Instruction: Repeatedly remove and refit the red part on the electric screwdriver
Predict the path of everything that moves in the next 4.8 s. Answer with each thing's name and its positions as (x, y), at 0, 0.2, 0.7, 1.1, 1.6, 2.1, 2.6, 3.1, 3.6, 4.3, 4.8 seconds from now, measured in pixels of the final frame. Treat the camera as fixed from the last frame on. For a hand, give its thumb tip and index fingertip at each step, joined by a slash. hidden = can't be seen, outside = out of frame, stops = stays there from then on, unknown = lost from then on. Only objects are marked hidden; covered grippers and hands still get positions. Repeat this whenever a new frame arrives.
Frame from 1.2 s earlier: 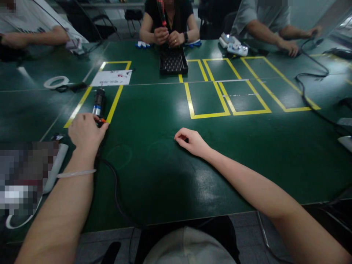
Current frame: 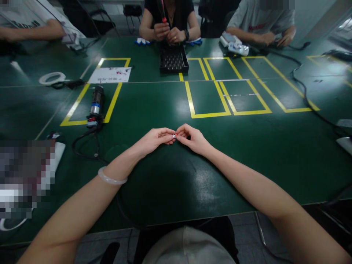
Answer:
black electric screwdriver: (96, 106) (96, 106) (96, 106) (96, 106) (96, 106) (97, 106) (126, 106) (178, 122) (179, 122) (180, 120) (142, 109)
small red switch part: (174, 136) (174, 136) (175, 136) (175, 137) (175, 137) (175, 137) (174, 137) (181, 136) (178, 137) (176, 137) (139, 126)
left hand: (175, 138)/(176, 134) (176, 138)/(175, 134) (176, 140)/(174, 134) (175, 141)/(175, 133) (142, 117)/(141, 112) (112, 126)/(96, 119) (136, 128)/(126, 114) (173, 145)/(173, 125) (175, 145)/(175, 125) (176, 140)/(173, 124) (143, 128)/(135, 113)

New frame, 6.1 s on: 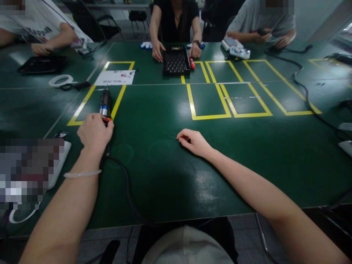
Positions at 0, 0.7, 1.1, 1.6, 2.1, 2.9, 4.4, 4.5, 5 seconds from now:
black electric screwdriver: (105, 107) (107, 107) (107, 107) (107, 107) (108, 106) (155, 114) (166, 115) (155, 112) (104, 106)
small red switch part: (107, 120) (169, 135) (176, 136) (177, 137) (177, 136) (177, 137) (159, 135) (149, 131) (105, 121)
left hand: (115, 120)/(106, 120) (170, 138)/(170, 133) (176, 138)/(177, 135) (177, 140)/(176, 137) (125, 121)/(110, 110) (156, 138)/(151, 121) (161, 137)/(158, 121) (152, 132)/(147, 118) (110, 123)/(99, 114)
right hand: (181, 140)/(178, 141) (180, 139)/(177, 138) (179, 136)/(178, 135) (177, 139)/(177, 137) (179, 139)/(177, 135) (177, 140)/(177, 136) (181, 139)/(175, 133) (182, 138)/(176, 133) (180, 139)/(175, 136)

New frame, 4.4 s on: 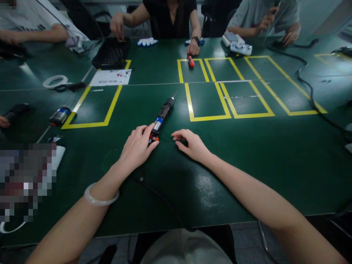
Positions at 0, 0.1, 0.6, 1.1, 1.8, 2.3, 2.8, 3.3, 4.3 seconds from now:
black electric screwdriver: (161, 120) (149, 116) (97, 109) (95, 110) stops
small red switch part: (156, 139) (145, 134) (100, 125) (96, 123) (168, 147) (168, 145) (168, 147) (170, 145) (171, 145)
left hand: (157, 141)/(154, 124) (148, 135)/(143, 120) (104, 126)/(93, 117) (101, 125)/(92, 122) (168, 149)/(168, 145) (166, 145)/(169, 144) (170, 150)/(168, 146) (168, 148)/(167, 145) (105, 128)/(88, 120)
right hand: (178, 143)/(171, 138) (179, 142)/(172, 137) (177, 143)/(172, 140) (177, 143)/(172, 143) (173, 150)/(169, 145) (173, 150)/(170, 146) (171, 150)/(170, 146) (173, 149)/(171, 146) (174, 149)/(172, 146)

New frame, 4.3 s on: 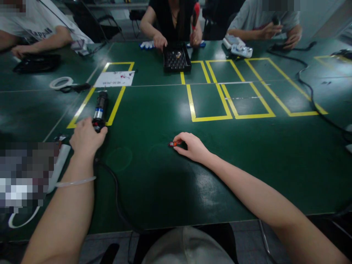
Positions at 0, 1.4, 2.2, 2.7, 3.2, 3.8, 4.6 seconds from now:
black electric screwdriver: (100, 111) (171, 125) (171, 125) (163, 121) (114, 109) (99, 110) (98, 111)
small red switch part: (173, 144) (175, 143) (172, 142) (160, 139) (115, 124) (103, 124) (166, 143)
left hand: (109, 127)/(94, 119) (170, 151)/(168, 130) (171, 147)/(169, 130) (162, 141)/(159, 125) (120, 125)/(110, 114) (109, 125)/(99, 125) (167, 147)/(171, 139)

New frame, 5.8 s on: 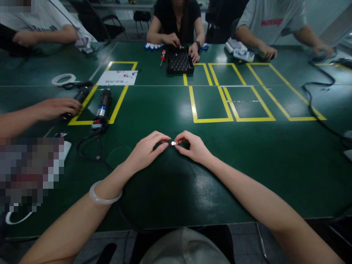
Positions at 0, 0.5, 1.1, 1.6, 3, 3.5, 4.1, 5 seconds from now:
black electric screwdriver: (102, 109) (101, 109) (124, 113) (169, 126) (167, 122) (111, 107) (100, 108) (100, 108)
small red switch part: (174, 143) (174, 142) (176, 142) (176, 142) (161, 141) (112, 122) (98, 117) (169, 146)
left hand: (166, 143)/(169, 140) (113, 125)/(97, 123) (133, 132)/(121, 125) (168, 150)/(165, 133) (162, 143)/(159, 126) (117, 123)/(107, 113) (104, 117)/(99, 117) (169, 148)/(167, 144)

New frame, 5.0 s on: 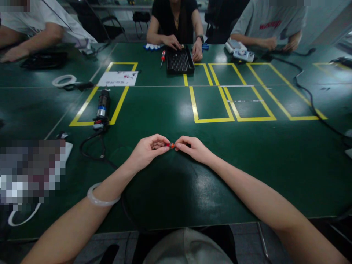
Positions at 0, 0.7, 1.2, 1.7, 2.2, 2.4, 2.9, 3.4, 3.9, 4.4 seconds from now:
black electric screwdriver: (102, 109) (102, 109) (106, 111) (163, 121) (178, 127) (177, 127) (176, 125) (126, 109) (108, 107) (107, 107)
small red switch part: (171, 146) (175, 147) (175, 147) (176, 142) (177, 144) (176, 145) (172, 143) (125, 124) (111, 121) (128, 123)
left hand: (171, 149)/(169, 144) (134, 127)/(128, 116) (117, 128)/(103, 119) (160, 143)/(157, 126) (172, 151)/(171, 133) (175, 150)/(171, 133) (172, 145)/(169, 128) (130, 124)/(120, 115) (116, 123)/(106, 119) (129, 121)/(128, 119)
right hand: (176, 146)/(175, 149) (177, 151)/(176, 147) (178, 150)/(176, 146) (179, 146)/(178, 142) (178, 148)/(179, 145) (178, 147)/(177, 146) (180, 144)/(177, 142) (181, 144)/(177, 145) stops

